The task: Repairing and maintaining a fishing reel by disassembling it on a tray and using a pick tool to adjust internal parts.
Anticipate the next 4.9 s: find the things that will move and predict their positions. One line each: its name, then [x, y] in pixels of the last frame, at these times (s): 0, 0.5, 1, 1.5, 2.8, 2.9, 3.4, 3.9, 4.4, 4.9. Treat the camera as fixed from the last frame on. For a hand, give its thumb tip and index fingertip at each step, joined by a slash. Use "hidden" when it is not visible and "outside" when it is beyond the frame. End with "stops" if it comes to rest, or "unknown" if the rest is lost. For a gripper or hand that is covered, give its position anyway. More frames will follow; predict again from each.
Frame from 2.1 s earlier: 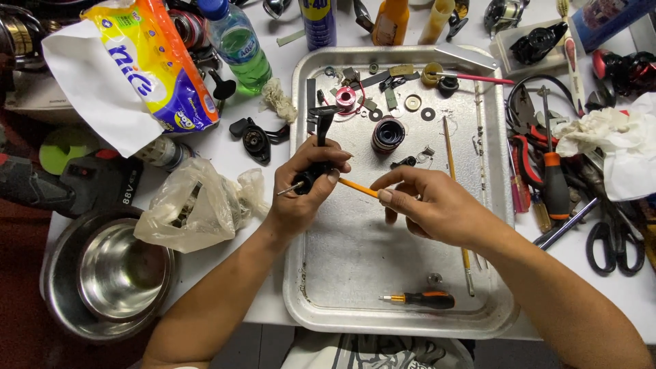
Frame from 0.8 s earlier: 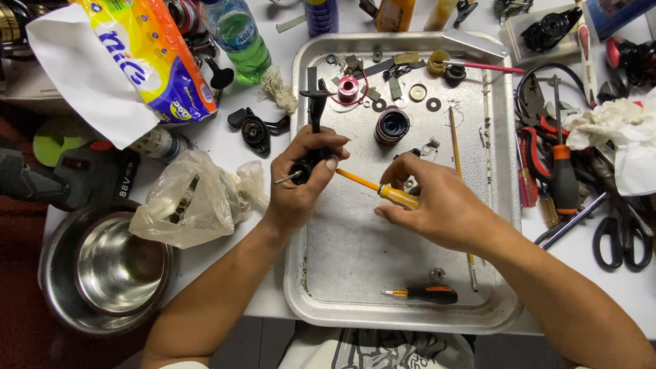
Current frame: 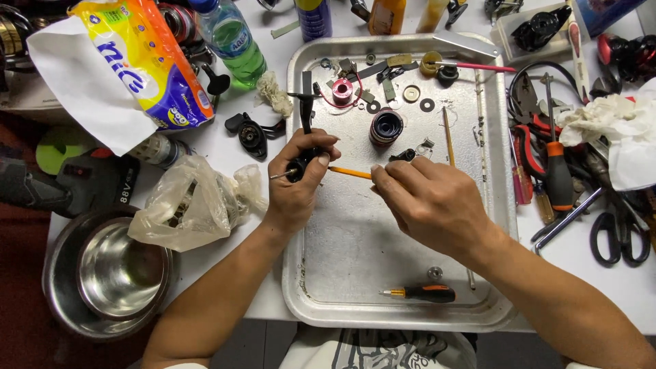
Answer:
black fishing reel body: [302, 163] [301, 165] [308, 166] [309, 168] [319, 172] [319, 172] [316, 172] [320, 174] [321, 183] [322, 184]
yellow-handled screwdriver with orange shaft: [373, 177] [373, 180] [375, 186] [377, 187] [379, 183] [378, 183] [374, 183] [384, 192] [387, 199] [388, 200]
left hand: [324, 155]/[333, 141] [325, 158]/[331, 142] [330, 161]/[339, 146] [334, 163]/[340, 149] [337, 178]/[348, 147] [338, 177]/[349, 147] [333, 178]/[351, 150] [334, 179]/[355, 153] [340, 187]/[357, 162] [339, 186]/[356, 159]
right hand: [384, 178]/[377, 174] [388, 184]/[379, 182] [378, 197]/[381, 178] [377, 199]/[372, 181] [400, 196]/[381, 186] [400, 196]/[381, 186] [393, 182]/[374, 185] [383, 212]/[384, 180] [389, 202]/[380, 187] [391, 199]/[372, 189]

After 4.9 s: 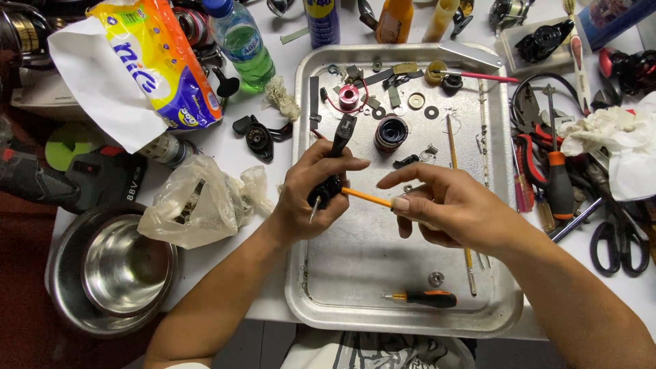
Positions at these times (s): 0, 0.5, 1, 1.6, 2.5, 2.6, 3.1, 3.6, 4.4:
black fishing reel body: [328, 187] [326, 183] [326, 181] [328, 179] [327, 178] [326, 179] [330, 183] [338, 185] [372, 189]
yellow-handled screwdriver with orange shaft: [393, 204] [385, 200] [388, 199] [388, 198] [384, 190] [381, 194] [388, 200] [441, 136] [428, 139]
left hand: [345, 190]/[363, 163] [340, 185]/[362, 154] [340, 184]/[361, 147] [340, 183]/[359, 144] [338, 182]/[355, 138] [338, 184]/[355, 140] [344, 188]/[362, 148] [331, 159]/[344, 149] [358, 176]/[392, 176]
right hand: [396, 203]/[377, 193] [386, 207]/[376, 197] [385, 213]/[380, 196] [390, 209]/[379, 194] [383, 200]/[390, 188] [381, 208]/[384, 193] [390, 206]/[383, 204] [437, 148]/[431, 141] [416, 140]/[410, 150]

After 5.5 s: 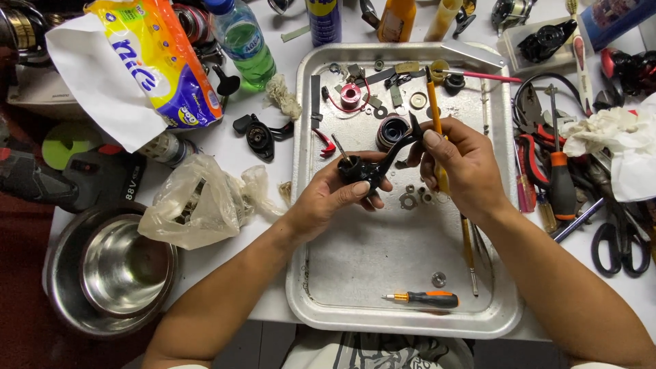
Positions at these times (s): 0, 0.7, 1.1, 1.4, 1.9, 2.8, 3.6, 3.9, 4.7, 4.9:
black fishing reel body: [367, 170] [336, 157] [363, 184] [365, 185] [366, 186] [351, 171] [299, 135] [309, 145] [298, 138] [295, 138]
yellow-handled screwdriver with orange shaft: [438, 130] [428, 165] [401, 203] [398, 204] [397, 205] [466, 135] [380, 209] [380, 214] [377, 219] [387, 227]
left hand: [367, 186]/[382, 153] [357, 171]/[345, 129] [374, 193]/[381, 156] [378, 198]/[385, 159] [380, 200]/[389, 161] [369, 186]/[363, 139] [311, 138]/[310, 104] [310, 138]/[324, 106] [258, 119]/[309, 99] [251, 122]/[308, 97]
right hand: [429, 134]/[415, 132] [402, 178]/[404, 163] [382, 198]/[371, 189] [381, 197]/[373, 191] [380, 200]/[372, 190] [475, 138]/[449, 120] [382, 226]/[381, 206] [382, 233]/[385, 212] [373, 226]/[366, 208] [351, 233]/[345, 217]

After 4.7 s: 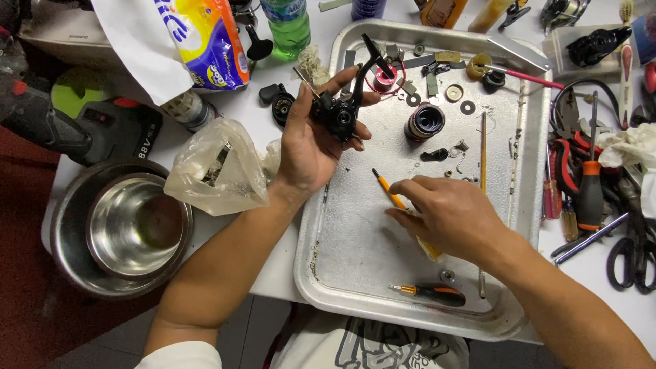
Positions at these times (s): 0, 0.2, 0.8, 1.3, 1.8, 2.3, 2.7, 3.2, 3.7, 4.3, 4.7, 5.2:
black fishing reel body: [337, 112] [335, 111] [330, 107] [328, 106] [355, 128] [399, 164] [399, 162] [400, 163] [347, 108] [346, 108] [338, 103] [334, 102]
yellow-handled screwdriver with orange shaft: [402, 207] [419, 218] stops
left hand: [301, 85]/[353, 71] [296, 86]/[352, 68] [280, 82]/[346, 66] [273, 83]/[346, 60] [338, 114]/[377, 83] [397, 162]/[417, 125] [401, 165]/[418, 128] [401, 161]/[421, 128] [336, 104]/[357, 71] [313, 89]/[358, 70] [300, 85]/[350, 62] [290, 84]/[347, 62]
right hand: [398, 213]/[393, 195] [376, 217]/[372, 201] [335, 193]/[334, 191] [332, 190]/[336, 193] [392, 193]/[391, 186] [427, 167]/[422, 159] [422, 167]/[417, 158] [423, 166]/[427, 149] outside/[611, 94] outside/[616, 82] outside/[602, 86] [406, 187]/[401, 175]

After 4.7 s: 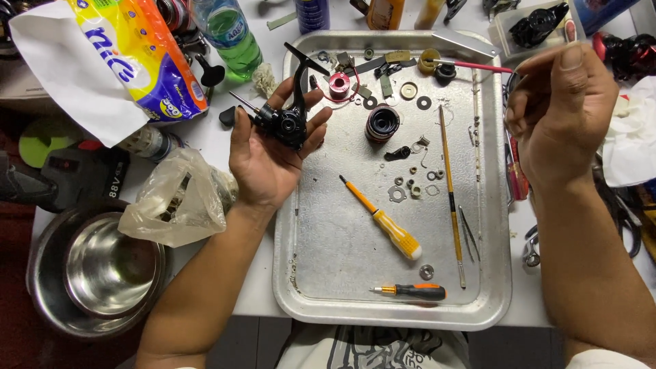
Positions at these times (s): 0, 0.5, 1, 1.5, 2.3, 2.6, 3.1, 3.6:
black fishing reel body: [285, 123] [281, 123] [277, 124] [276, 124] [281, 126] [285, 129] [337, 159] [350, 169]
tiny dark screw: hidden [310, 181] hidden hidden hidden hidden [354, 186] hidden
left hand: [240, 113]/[292, 82] [231, 113]/[290, 82] [227, 113]/[287, 82] [227, 113]/[287, 81] [229, 114]/[293, 84] [234, 117]/[296, 85] [303, 158]/[344, 114] [316, 164]/[365, 129]
right hand: [568, 52]/[529, 74] [365, 194]/[359, 183] [301, 213]/[305, 209] [291, 210]/[300, 206] [306, 200]/[320, 197] [336, 211]/[337, 207] [367, 188]/[361, 181] [363, 183]/[360, 173]

